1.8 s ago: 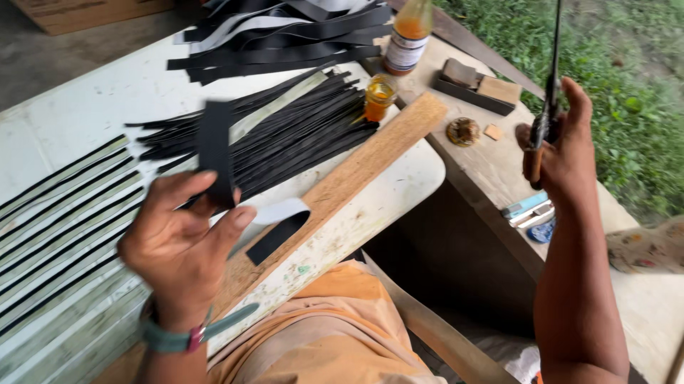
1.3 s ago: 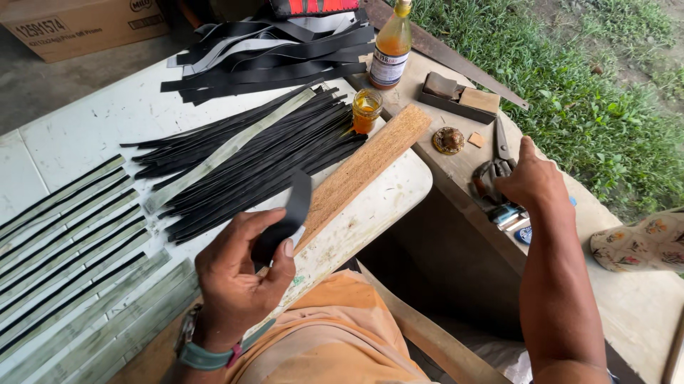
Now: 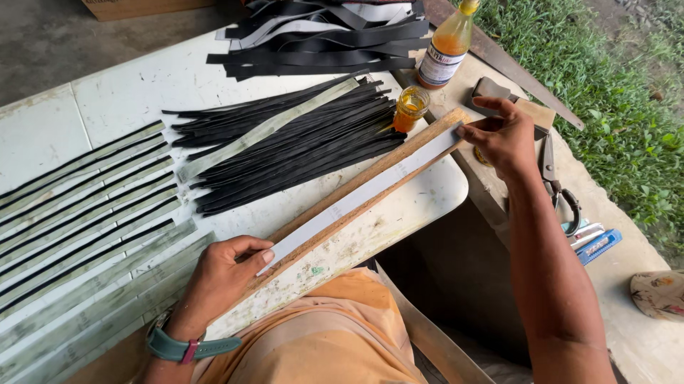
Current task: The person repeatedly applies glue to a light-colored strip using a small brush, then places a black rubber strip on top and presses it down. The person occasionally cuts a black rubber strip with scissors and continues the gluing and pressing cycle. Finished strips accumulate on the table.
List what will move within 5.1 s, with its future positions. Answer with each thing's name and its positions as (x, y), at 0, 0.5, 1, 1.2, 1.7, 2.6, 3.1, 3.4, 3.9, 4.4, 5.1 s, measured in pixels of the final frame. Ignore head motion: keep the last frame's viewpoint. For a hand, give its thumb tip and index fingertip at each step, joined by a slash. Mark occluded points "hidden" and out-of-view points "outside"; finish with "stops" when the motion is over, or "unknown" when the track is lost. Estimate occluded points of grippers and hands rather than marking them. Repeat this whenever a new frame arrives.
black strip with pale backing: (359, 195) (359, 197) (352, 197) (350, 201) (362, 196) (361, 193) (356, 198) (348, 196) (355, 193) (358, 195) (346, 202)
left hand: (272, 254)/(274, 247) (269, 259)/(261, 248) (266, 260)/(261, 253) (265, 257)/(261, 253) (269, 258)/(264, 247) (267, 259)/(265, 247) (268, 259)/(268, 254) (265, 254)/(265, 247) (264, 257)/(259, 244) stops
right hand: (462, 127)/(475, 100) (462, 114)/(474, 68) (400, 128)/(400, 106) (403, 132)/(399, 112) (483, 174)/(466, 113) (410, 222)/(401, 179) (401, 138)/(406, 108) (414, 127)/(410, 100) (390, 245)/(380, 178) (392, 228)/(382, 207) (407, 121)/(408, 110)

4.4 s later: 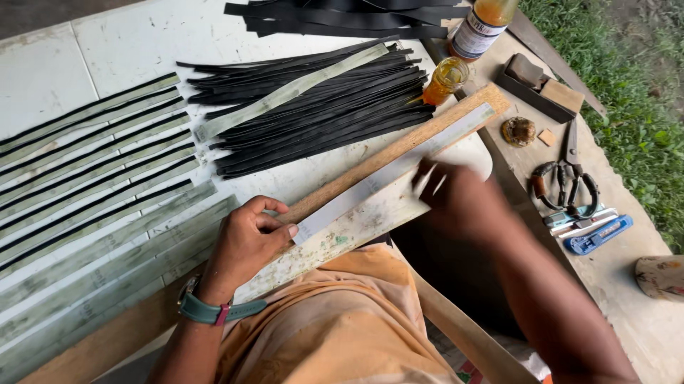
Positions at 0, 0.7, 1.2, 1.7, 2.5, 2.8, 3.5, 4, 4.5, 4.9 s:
black strip with pale backing: (392, 171) (377, 177) (386, 167) (390, 172) (397, 165) (373, 178) (379, 178) (385, 176) (384, 176) (382, 169)
left hand: (293, 230)/(284, 210) (291, 225)/(284, 211) (293, 225)/(282, 206) (295, 224)/(281, 203) (294, 217)/(284, 200) (286, 228)/(279, 213) (289, 229)/(282, 215) (286, 240)/(277, 220) (281, 235)/(268, 218) (290, 225)/(274, 205)
right hand: (423, 206)/(413, 184) (436, 98)/(438, 86) (401, 246)/(390, 172) (346, 290)/(332, 214) (333, 286)/(311, 253) (446, 116)/(449, 69) (451, 117)/(445, 87) (494, 160)/(482, 109) (431, 211)/(411, 145) (377, 258)/(338, 189)

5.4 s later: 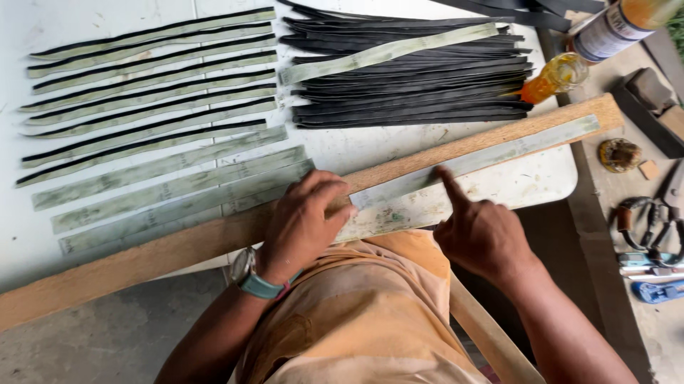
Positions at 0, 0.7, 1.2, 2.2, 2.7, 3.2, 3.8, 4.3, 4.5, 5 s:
black strip with pale backing: (473, 161) (469, 163) (466, 171) (467, 174) (472, 170) (476, 168) (467, 177) (457, 178) (456, 180) (457, 174)
left hand: (353, 209)/(343, 189) (353, 217)/(345, 192) (354, 222)/(350, 202) (353, 226)/(348, 206) (353, 227)/(350, 219) (357, 227)/(353, 216) (351, 221)/(347, 203) (347, 224)/(343, 214) (348, 219)/(348, 212) (346, 212)/(340, 199)
right hand: (438, 225)/(439, 168) (472, 203)/(475, 195) (527, 195)/(534, 172) (600, 179)/(621, 108) (513, 214)/(520, 148) (515, 200)/(516, 145) (580, 180)/(592, 130) (555, 115)/(572, 77) (538, 112)/(554, 81) (590, 129)/(600, 84)

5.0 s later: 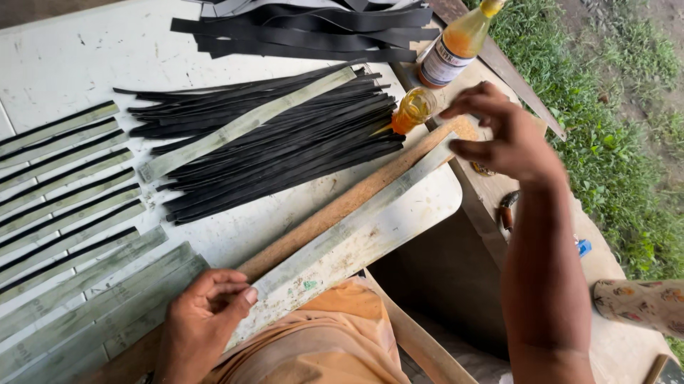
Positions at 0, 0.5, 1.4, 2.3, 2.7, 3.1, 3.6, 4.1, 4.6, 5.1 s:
black strip with pale backing: (356, 219) (359, 217) (364, 220) (351, 223) (355, 221) (349, 210) (361, 207) stops
left hand: (255, 293)/(248, 279) (249, 295)/(241, 278) (253, 286)/(244, 272) (244, 282)/(248, 272) (242, 278)/(247, 267) (245, 275)/(236, 258) (252, 271)/(239, 253) (228, 263)/(219, 246) (237, 263)/(236, 255) (265, 283)/(256, 270)
right hand: (448, 155)/(442, 118) (462, 206)/(449, 154) (379, 265)/(357, 216) (442, 147)/(438, 106) (408, 144)/(414, 95) (421, 171)/(409, 132) (343, 301)/(311, 222) (313, 321)/(269, 250) (311, 288)/(271, 261) (385, 237)/(355, 198)

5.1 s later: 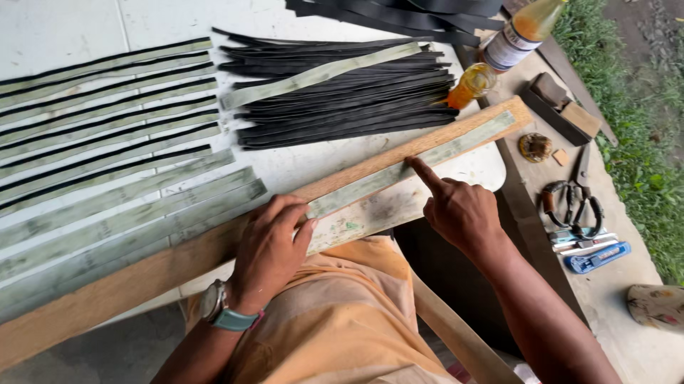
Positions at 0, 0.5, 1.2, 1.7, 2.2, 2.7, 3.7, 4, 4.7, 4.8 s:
black strip with pale backing: (411, 166) (406, 177) (427, 169) (373, 152) (304, 79) (303, 26) (302, 42) stops
left hand: (313, 221)/(306, 208) (302, 218)/(295, 203) (327, 217)/(311, 202) (274, 152)/(250, 132) (118, 86)/(99, 65) (182, 43)/(171, 31) (190, 57)/(179, 34) (203, 51)/(193, 29) outside outside
right hand: (426, 203)/(403, 162) (512, 160)/(504, 132) (462, 202)/(477, 147) (420, 156)/(398, 87) (437, 78)/(417, 12) (409, 16)/outside outside (362, 2)/outside outside outside

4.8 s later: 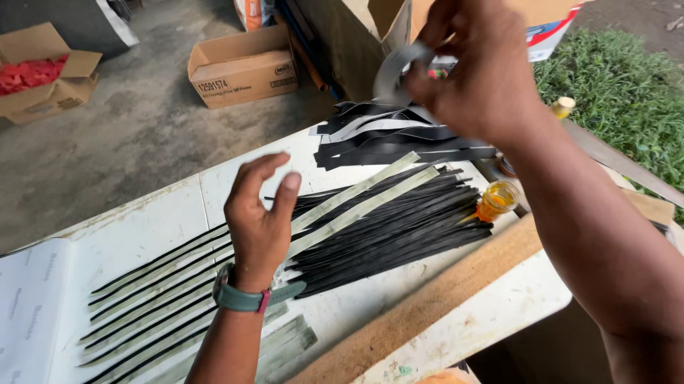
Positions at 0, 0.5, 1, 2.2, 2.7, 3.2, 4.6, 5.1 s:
black strip with pale backing: (393, 69) (399, 316) (460, 355) (455, 287) (440, 297) (443, 296) (453, 285) (454, 286)
left hand: (295, 175)/(286, 156) (388, 323)/(384, 308) outside/(440, 380) (359, 351)/(354, 331) (356, 350)/(357, 337) (361, 352)/(361, 346) (359, 346)/(350, 331) (359, 346)/(351, 328)
right hand: (430, 63)/(436, 23) (529, 380)/(465, 277) (506, 382)/(483, 293) (571, 220)/(582, 195) (512, 234)/(507, 193) (480, 242)/(485, 212) (534, 303)/(517, 236) (484, 350)/(460, 273)

